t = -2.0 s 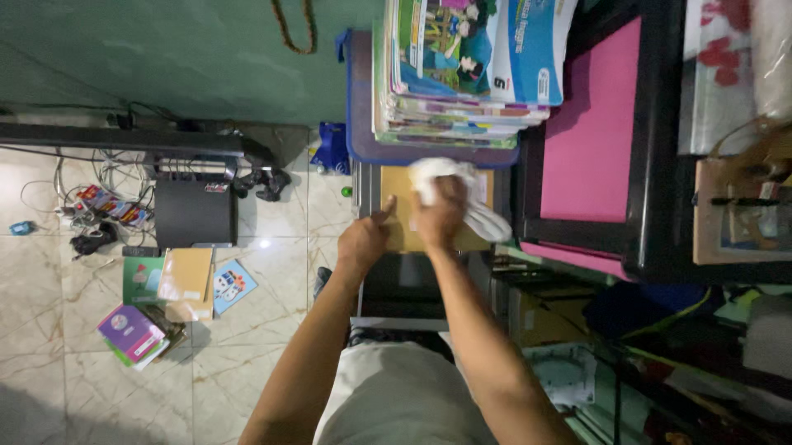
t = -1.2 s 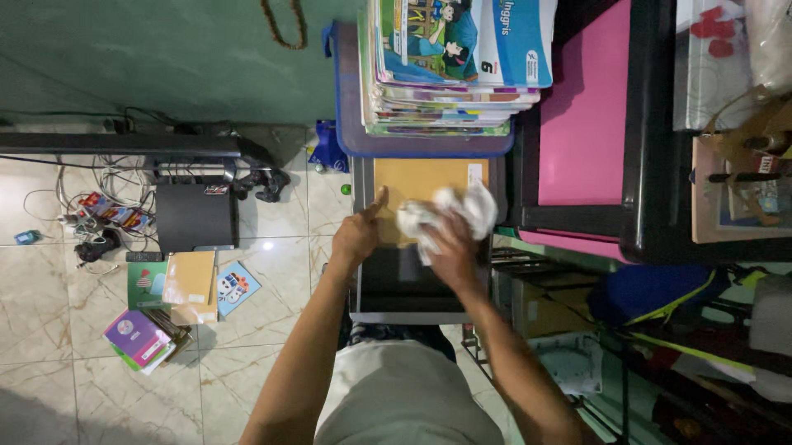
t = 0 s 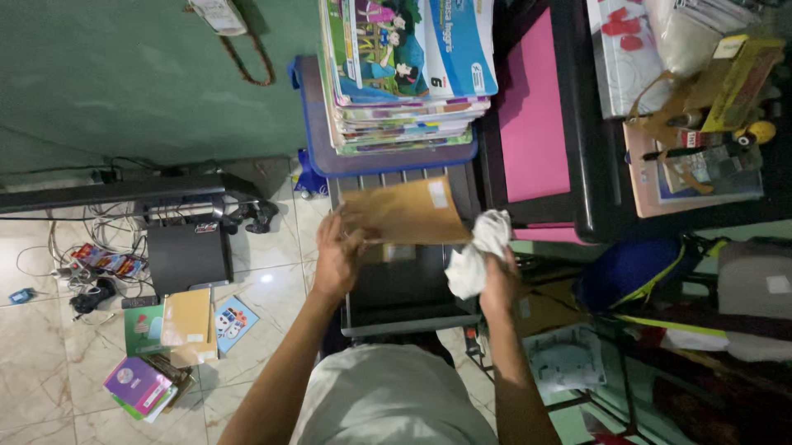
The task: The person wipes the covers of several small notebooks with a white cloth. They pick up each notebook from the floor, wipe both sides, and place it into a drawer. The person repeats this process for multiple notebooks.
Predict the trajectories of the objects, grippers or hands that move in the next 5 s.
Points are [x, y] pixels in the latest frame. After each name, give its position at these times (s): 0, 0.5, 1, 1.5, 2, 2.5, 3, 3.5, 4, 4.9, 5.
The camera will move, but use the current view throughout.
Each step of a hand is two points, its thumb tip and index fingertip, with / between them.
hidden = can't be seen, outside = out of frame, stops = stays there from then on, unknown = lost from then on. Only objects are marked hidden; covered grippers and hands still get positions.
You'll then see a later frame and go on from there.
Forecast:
white cloth: [478, 252] [459, 219] [437, 189] [418, 199] [403, 218] [364, 198] [388, 187] [401, 182] [455, 193] [357, 204] [371, 193]
brown paper-covered notebook: [403, 214] [395, 206] [396, 220] [391, 224] [400, 217] [404, 219] [402, 216] [401, 220] [402, 216] [389, 195] [390, 201]
left hand: [366, 237]/[369, 236] [354, 204]/[341, 202] [346, 215]/[338, 202] [349, 217]/[342, 216] [347, 220]/[339, 214] [355, 214]/[341, 214] [349, 217]/[345, 216] [349, 215]/[342, 215] [359, 213]/[351, 207] [341, 226]/[344, 216] [340, 231]/[346, 221]
right hand: [489, 254]/[496, 239] [463, 223]/[479, 212] [423, 206]/[432, 186] [403, 226]/[402, 209] [388, 245]/[380, 229] [387, 203]/[386, 183] [374, 224]/[380, 194] [379, 205]/[398, 184] [446, 218]/[457, 195] [357, 246]/[359, 219] [371, 225]/[370, 206]

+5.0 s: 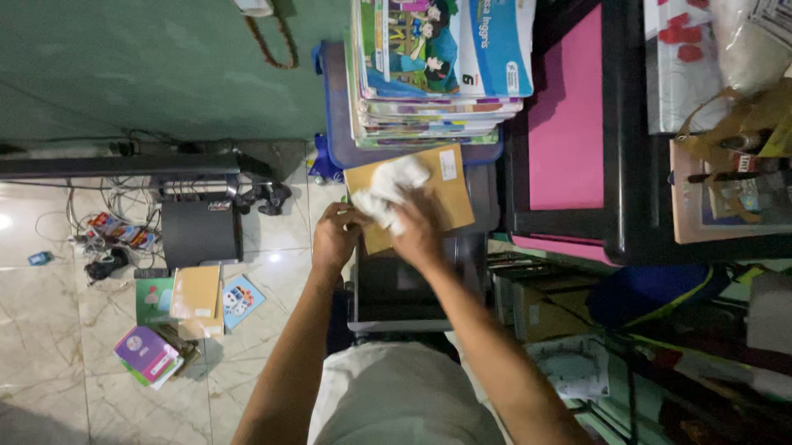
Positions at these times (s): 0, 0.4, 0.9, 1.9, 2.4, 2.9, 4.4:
white cloth: [391, 190] [386, 184] [475, 182] [467, 185] stops
brown paper-covered notebook: [410, 199] [409, 196] [403, 213] [414, 352] [429, 308] [395, 258] [348, 278]
left hand: [357, 227]/[363, 217] [356, 225]/[365, 216] [361, 242]/[368, 238] [354, 336]/[350, 336] [403, 337]/[401, 307] [381, 294]/[375, 283] [293, 375]/[282, 359]
right hand: [388, 223]/[389, 203] [380, 214]/[382, 193] [463, 208]/[472, 185] [494, 320]/[465, 306] [475, 335]/[465, 317] [417, 267]/[417, 254] [309, 348]/[301, 344]

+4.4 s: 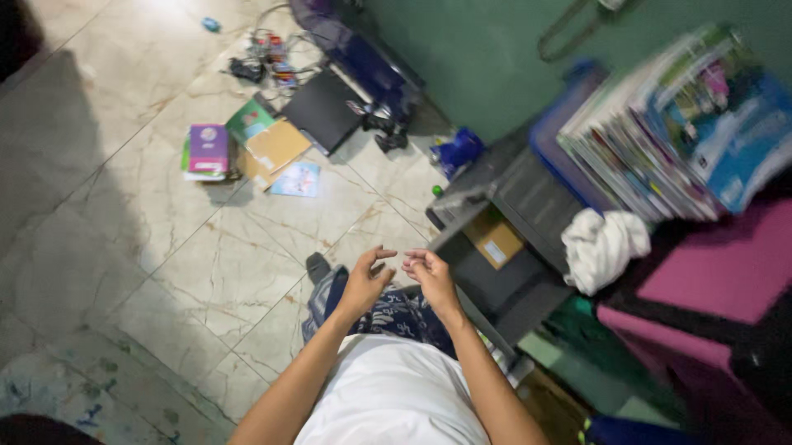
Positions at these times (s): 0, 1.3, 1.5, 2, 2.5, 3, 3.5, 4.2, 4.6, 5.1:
brown paper-covered notebook: [278, 146] [278, 146] [278, 146] [299, 162] [265, 163] [269, 200] [290, 183] [234, 210] [236, 212] [410, 301]
brown paper-covered notebook: [260, 167] [260, 167] [260, 167] [260, 167] [260, 167] [260, 167] [260, 167] [226, 205] [224, 205] [413, 289]
left hand: [390, 269]/[394, 250] [257, 202]/[261, 200] [266, 184]/[266, 181] [267, 168]/[267, 166] [256, 186]/[243, 176] [261, 218]/[264, 217] [275, 195]/[272, 195] [219, 234]/[215, 232] [219, 258]/[211, 247] [382, 292]/[393, 275]
right hand: [415, 261]/[407, 253] [302, 200]/[300, 188] [302, 178]/[298, 167] [304, 169]/[296, 154] [275, 183]/[270, 179] [279, 201]/[283, 186] [316, 186]/[327, 171] [280, 213]/[279, 216] [274, 224]/[287, 208] [448, 306]/[454, 291]

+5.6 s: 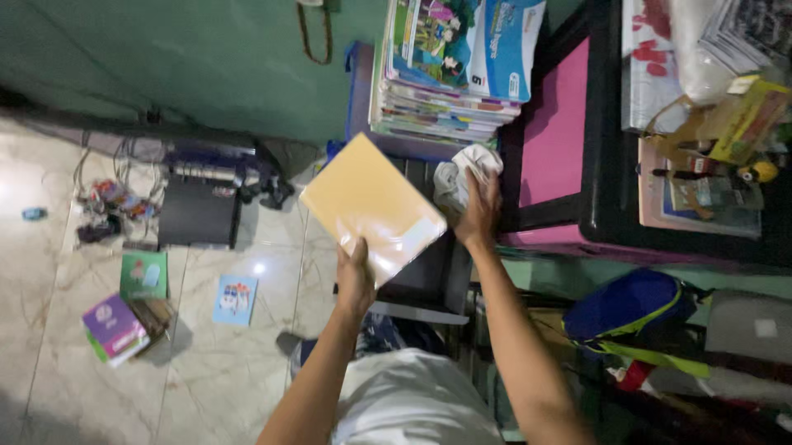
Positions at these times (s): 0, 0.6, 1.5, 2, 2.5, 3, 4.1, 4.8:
white cloth: [465, 177] [490, 193] [412, 161] [433, 169] [416, 169] [405, 167] [453, 197] [389, 177]
brown paper-covered notebook: [372, 210] [404, 186] [397, 177] [397, 173] [399, 174] [400, 172] [403, 179] [408, 192]
left hand: [362, 238]/[353, 221] [416, 217]/[428, 231] [348, 216]/[338, 181] [353, 211]/[349, 174] [359, 213]/[352, 175] [359, 214]/[352, 178] [350, 200]/[373, 185] [356, 191]/[356, 184]
right hand: [451, 209]/[471, 172] [496, 223]/[498, 196] [407, 172]/[434, 146] [415, 189]/[428, 170] [408, 199]/[407, 175] [391, 187]/[399, 168] [453, 210]/[463, 197] [369, 214]/[376, 190]

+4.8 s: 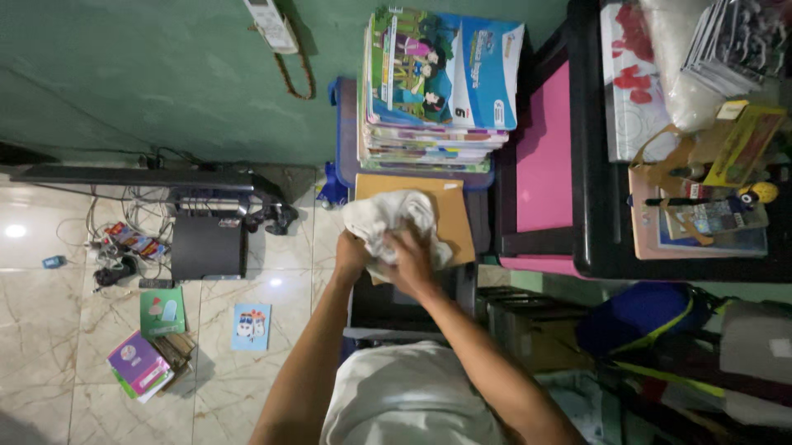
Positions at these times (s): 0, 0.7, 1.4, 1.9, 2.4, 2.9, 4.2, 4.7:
white cloth: [396, 226] [387, 217] [414, 212] [406, 234] [455, 206] [455, 213] stops
brown paper-covered notebook: [418, 231] [416, 237] [421, 246] [418, 246] [373, 257] [414, 357] [387, 278] [387, 278]
brown paper-covered notebook: [415, 185] [415, 185] [415, 185] [415, 185] [415, 185] [415, 185] [415, 185] [384, 259]
left hand: [367, 233]/[366, 226] [363, 239]/[369, 234] [366, 236]/[371, 239] [372, 244]/[374, 236] [321, 284]/[323, 283] [360, 312]/[368, 302] [359, 299]/[357, 289] [358, 264]/[369, 233]
right hand: [379, 261]/[385, 238] [383, 239]/[382, 227] [403, 238]/[407, 218] [390, 266]/[394, 243] [471, 229]/[485, 206] [460, 382]/[430, 347] [415, 288]/[413, 292] [414, 226]/[444, 191]

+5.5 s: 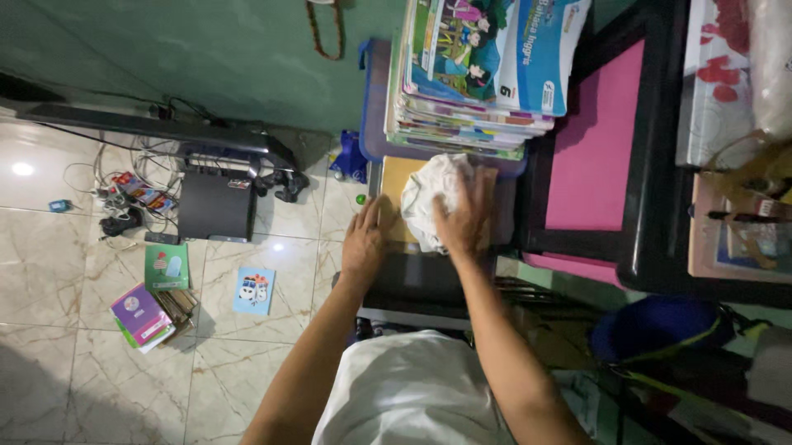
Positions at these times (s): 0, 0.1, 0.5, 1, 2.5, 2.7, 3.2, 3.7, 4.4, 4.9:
white cloth: [439, 198] [428, 194] [478, 205] [449, 202] [495, 241] [549, 249] [417, 184] [422, 181] [414, 182] [494, 171]
brown paper-covered notebook: [436, 204] [438, 198] [436, 193] [429, 182] [481, 206] [502, 204] [451, 192] [450, 187] [466, 179] [432, 195]
left hand: [383, 233]/[386, 201] [378, 229]/[383, 203] [376, 231]/[389, 202] [389, 236]/[388, 205] [403, 218]/[420, 205] [413, 194]/[414, 192] [380, 198]/[390, 194] [382, 191]/[389, 192] [382, 196]/[392, 188] [344, 219]/[350, 212]
right hand: [435, 198]/[458, 163] [410, 208]/[433, 175] [461, 211]/[473, 181] [437, 212]/[438, 197] [511, 250]/[520, 224] [559, 265]/[574, 249] [403, 218]/[403, 190] [403, 210]/[406, 185] [398, 218]/[396, 200] [477, 195]/[484, 174]

